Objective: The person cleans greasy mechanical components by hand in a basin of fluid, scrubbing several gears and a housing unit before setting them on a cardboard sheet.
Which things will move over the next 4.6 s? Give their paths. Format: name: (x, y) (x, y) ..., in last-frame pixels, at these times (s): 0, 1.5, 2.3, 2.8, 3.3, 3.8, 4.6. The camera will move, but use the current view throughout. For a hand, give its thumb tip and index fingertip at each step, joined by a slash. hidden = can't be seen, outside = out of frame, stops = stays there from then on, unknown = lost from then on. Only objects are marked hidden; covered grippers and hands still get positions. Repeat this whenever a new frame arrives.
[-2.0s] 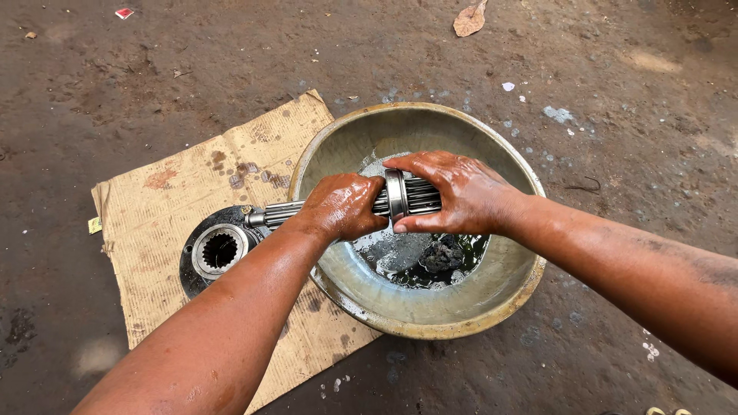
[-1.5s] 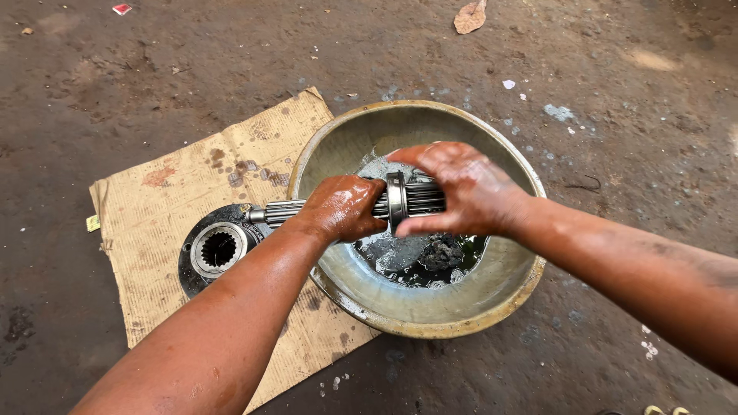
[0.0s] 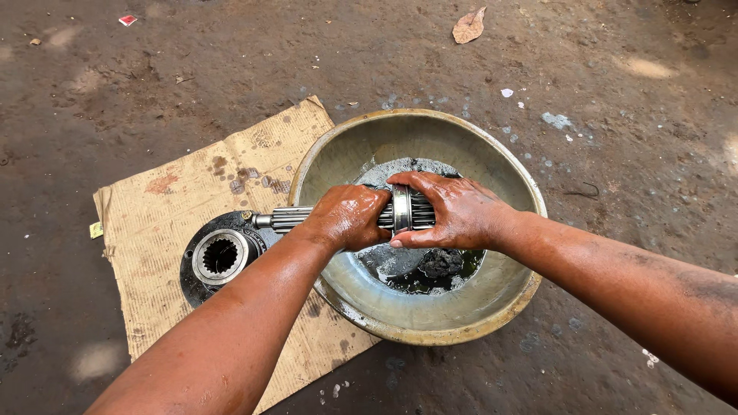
splined steel gear shaft with bearing: (367, 214) (332, 160) (404, 173) (431, 210) (436, 214) (431, 227) (429, 233)
left hand: (390, 236)/(377, 214) (362, 145)/(358, 141) (408, 152)/(412, 158) (385, 189)/(345, 168) (401, 239)/(385, 172) (388, 237)/(365, 171) (397, 260)/(377, 205)
right hand: (395, 248)/(390, 179) (444, 230)/(448, 207) (388, 198)/(399, 200) (429, 234)/(442, 201) (432, 233)/(439, 208) (429, 251)/(434, 225) (425, 253)/(429, 225)

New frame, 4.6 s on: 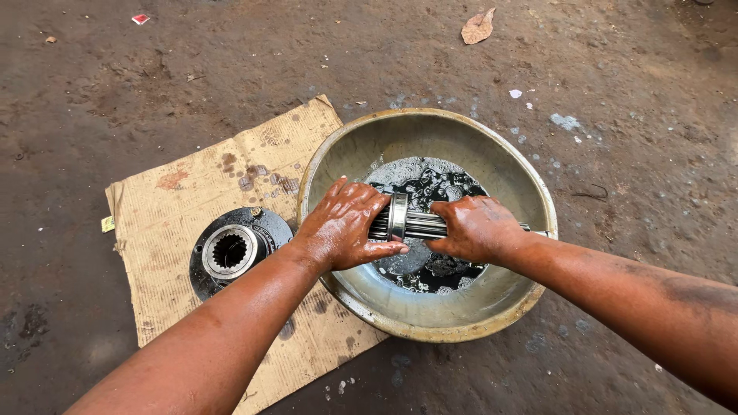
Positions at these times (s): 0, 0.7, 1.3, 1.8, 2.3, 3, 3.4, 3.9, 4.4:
splined steel gear shaft with bearing: (436, 226) (439, 227) (401, 154) (410, 162) (366, 111) (118, 274) (171, 316) (183, 300) (172, 301)
left hand: (403, 252)/(384, 198) (385, 186)/(350, 184) (434, 170)/(419, 143) (438, 182)/(420, 146) (407, 114)/(395, 93) (135, 236)/(130, 237) (177, 288)/(163, 302) (182, 294)/(164, 303) (252, 244)/(229, 227)
right hand: (431, 246)/(436, 218) (413, 240)/(430, 233) (393, 190)/(389, 173) (391, 199)/(386, 175) (387, 244)/(395, 215) (408, 284)/(414, 260) (421, 275)/(428, 254) (423, 269)/(431, 252) (429, 258)/(435, 241)

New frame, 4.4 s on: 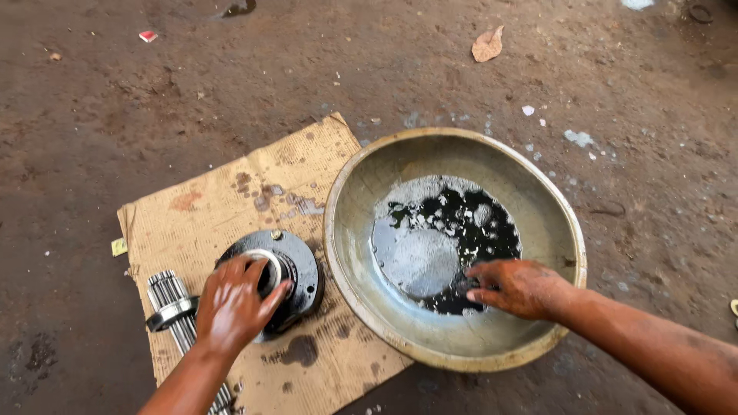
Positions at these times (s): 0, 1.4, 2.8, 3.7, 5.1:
round black flanged housing with splined hub: (269, 281) (277, 294) (289, 287) (297, 298) (416, 223)
left hand: (281, 282)/(254, 262) (298, 299)/(277, 310) (244, 285)/(244, 314) (244, 307)/(261, 337) (409, 209)/(369, 220)
right hand: (471, 296)/(472, 274) (405, 311)/(400, 289) (281, 281)/(298, 246) (294, 276)/(301, 257) (456, 226)/(452, 203)

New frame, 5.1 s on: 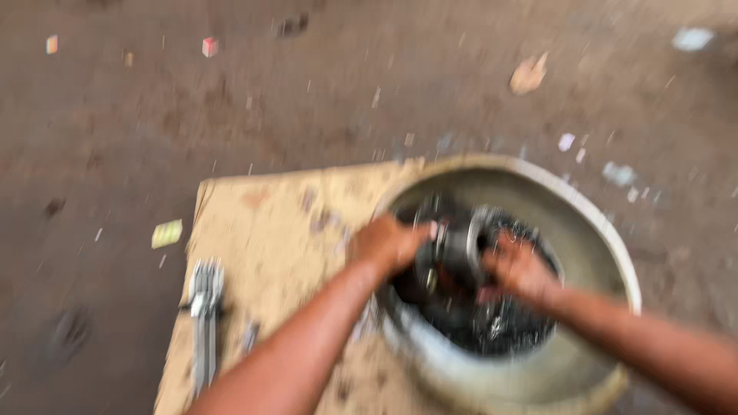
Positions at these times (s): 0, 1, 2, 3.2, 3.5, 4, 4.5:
round black flanged housing with splined hub: (441, 251) (450, 271) (454, 257) (446, 262) (452, 281) stops
dark scrubbing rag: hidden hidden hidden (456, 218) (468, 223) (474, 233) (473, 256)
left hand: (437, 234)/(397, 242) (462, 241)/(419, 229) (464, 228)/(425, 219) (445, 208)/(416, 216) (461, 233)/(415, 228) (457, 251)/(408, 233) (455, 245)/(413, 235)
right hand: (480, 257)/(477, 235) (504, 284)/(498, 298) (529, 311)/(521, 281) (464, 243)/(477, 226) (462, 240)/(471, 215) (471, 247)/(477, 227) (481, 267)/(476, 253)

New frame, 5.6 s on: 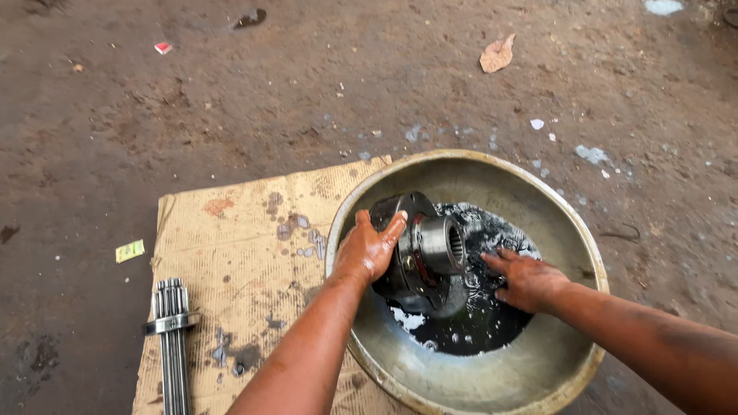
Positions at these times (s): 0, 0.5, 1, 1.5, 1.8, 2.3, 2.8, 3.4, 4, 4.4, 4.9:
round black flanged housing with splined hub: (416, 251) (419, 258) (418, 260) (422, 263) (421, 260) (428, 259) (428, 255) (431, 262) (437, 250) (432, 247) (431, 262)
dark scrubbing rag: hidden hidden hidden (492, 280) (497, 301) hidden hidden hidden hidden hidden hidden
left hand: (407, 217)/(366, 217) (417, 223)/(375, 227) (428, 234)/(381, 234) (427, 231)/(381, 231) (430, 230)/(380, 228) (432, 227)/(385, 228) (432, 222)/(385, 223) (429, 220)/(384, 221) (434, 219)/(385, 218) (433, 209)/(385, 207) (432, 228)/(384, 226)
right hand: (496, 293)/(483, 257) (507, 315)/(494, 281) (500, 337)/(491, 299) (503, 301)/(498, 282) (500, 325)/(496, 303) (551, 217)/(542, 214) (578, 127)/(567, 94) (527, 229)/(519, 205) (526, 201)/(523, 180) (528, 239)/(528, 215) (561, 215)/(552, 190)

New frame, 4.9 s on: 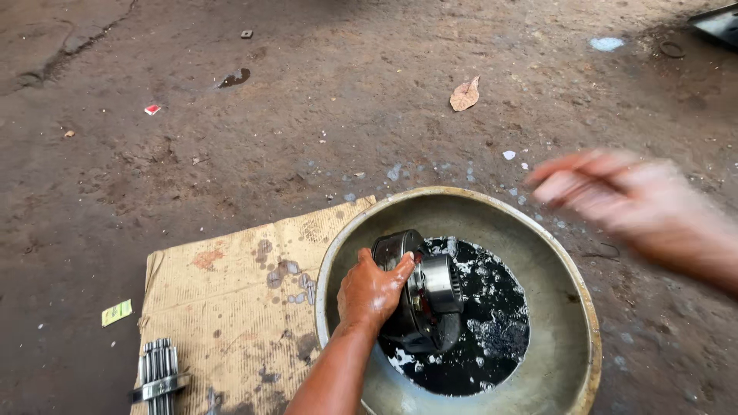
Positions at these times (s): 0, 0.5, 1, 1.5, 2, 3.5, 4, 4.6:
round black flanged housing with splined hub: (416, 290) (417, 291) (412, 288) (418, 294) (407, 301) (411, 283) (409, 295) (402, 281)
dark scrubbing rag: hidden hidden (482, 293) (388, 247) (376, 250) (416, 322) (392, 272) hidden
left hand: (414, 257)/(369, 259) (413, 255)/(370, 258) (419, 267)/(371, 258) (413, 280)/(380, 265) (418, 282)/(366, 259) (416, 263)/(376, 249) (391, 254)/(412, 271) (365, 240)/(410, 262)
right hand: (530, 236)/(520, 213) (495, 345)/(493, 319) (478, 296)/(478, 290) (387, 242)/(384, 230) (386, 242)/(383, 243) (416, 342)/(413, 318) (410, 295)/(400, 277) (401, 287)/(396, 268)

